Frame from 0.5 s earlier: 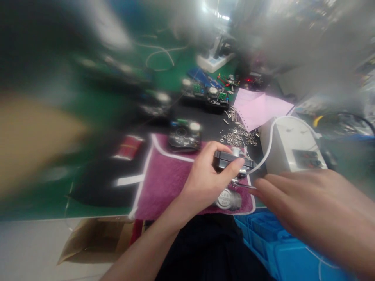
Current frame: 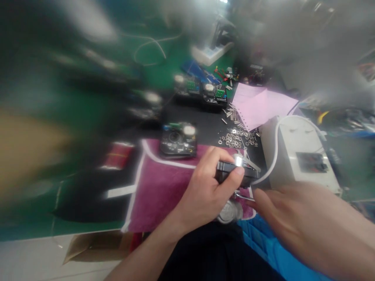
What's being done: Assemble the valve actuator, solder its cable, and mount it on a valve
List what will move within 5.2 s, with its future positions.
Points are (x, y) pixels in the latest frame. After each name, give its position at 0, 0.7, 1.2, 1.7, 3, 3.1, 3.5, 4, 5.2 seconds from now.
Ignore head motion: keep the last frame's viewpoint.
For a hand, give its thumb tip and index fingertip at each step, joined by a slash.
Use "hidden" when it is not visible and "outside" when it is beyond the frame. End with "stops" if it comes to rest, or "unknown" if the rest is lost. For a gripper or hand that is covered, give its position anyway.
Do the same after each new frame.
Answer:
black actuator with silver valve and white cable: (234, 188) (231, 185) (225, 189) (225, 187) (221, 189) (222, 189) (223, 189) (219, 186) (229, 186)
silver combination wrench: (255, 201) (252, 196) (294, 197) hidden (251, 194) (249, 196) (226, 179) (196, 185) hidden
left hand: (238, 169)/(234, 167) (235, 164)/(230, 163) (209, 197)/(206, 195) (215, 192)/(215, 199) (224, 211)/(219, 198) (223, 210)/(218, 197) (237, 229)/(241, 217) (234, 217)/(239, 204) (232, 213)/(237, 209)
right hand: (272, 204)/(271, 220) (251, 199)/(261, 210) (305, 223)/(296, 201) unknown

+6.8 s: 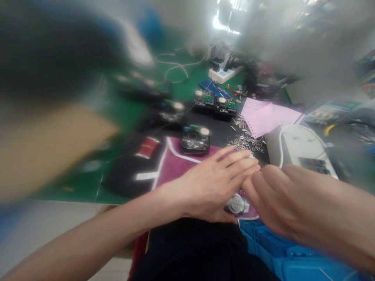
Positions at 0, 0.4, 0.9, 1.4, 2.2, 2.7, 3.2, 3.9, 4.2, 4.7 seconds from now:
black actuator with silver valve and white cable: (239, 187) (240, 187) (234, 181) (233, 181) (235, 181) (236, 182) (237, 181) (228, 174) (228, 175) (239, 167)
silver combination wrench: hidden hidden hidden (266, 188) (259, 192) (255, 194) (255, 195) hidden hidden hidden
left hand: (241, 217)/(258, 170) (239, 212)/(254, 174) (236, 208)/(246, 165) (235, 210)/(242, 163) (233, 207)/(242, 163) (233, 207)/(242, 165) (235, 206)/(243, 171) (228, 198)/(247, 191) (229, 197)/(241, 189) (248, 195)/(242, 171)
right hand: (278, 195)/(265, 195) (264, 197)/(256, 207) (254, 184)/(254, 186) (291, 194)/(275, 190) (273, 195)/(270, 207) (252, 193)/(260, 206) (252, 193)/(260, 207) (358, 192)/(353, 191) (339, 194)/(333, 186) (315, 215)/(314, 205)

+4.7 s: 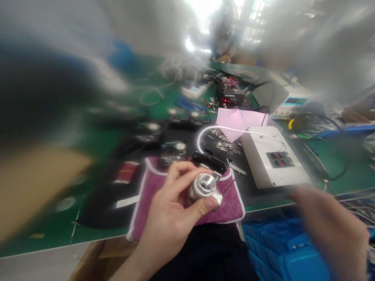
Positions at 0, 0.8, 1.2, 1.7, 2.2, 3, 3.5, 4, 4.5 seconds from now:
black actuator with silver valve and white cable: (207, 175) (227, 178) (234, 180) (230, 176) (224, 185) (227, 197) (216, 186) (215, 183) (213, 183)
left hand: (216, 199)/(211, 178) (231, 201)/(225, 181) (205, 168)/(202, 156) (203, 174)/(204, 159) (201, 164)/(212, 159) (205, 159)/(212, 159) (192, 165)/(202, 151) (199, 196)/(197, 176) (189, 188)/(191, 178)
right hand: (286, 202)/(284, 193) (223, 211)/(236, 192) (234, 209)/(242, 190) (235, 200)/(231, 183) (243, 207)/(225, 191) (246, 218)/(225, 209) (237, 204)/(216, 197) (234, 200)/(227, 188) (226, 153)/(223, 156)

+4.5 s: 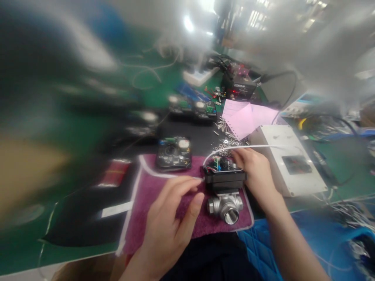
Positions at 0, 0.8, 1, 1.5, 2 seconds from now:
black actuator with silver valve and white cable: (225, 191) (225, 191) (225, 191) (227, 189) (227, 179)
left hand: (195, 196)/(198, 185) (199, 200)/(202, 189) (220, 223)/(213, 203) (224, 215)/(222, 199) (236, 206)/(224, 190)
right hand: (235, 153)/(231, 156) (231, 154)/(228, 153) (231, 155)/(229, 156) (237, 156)/(237, 158) (257, 186)/(259, 188)

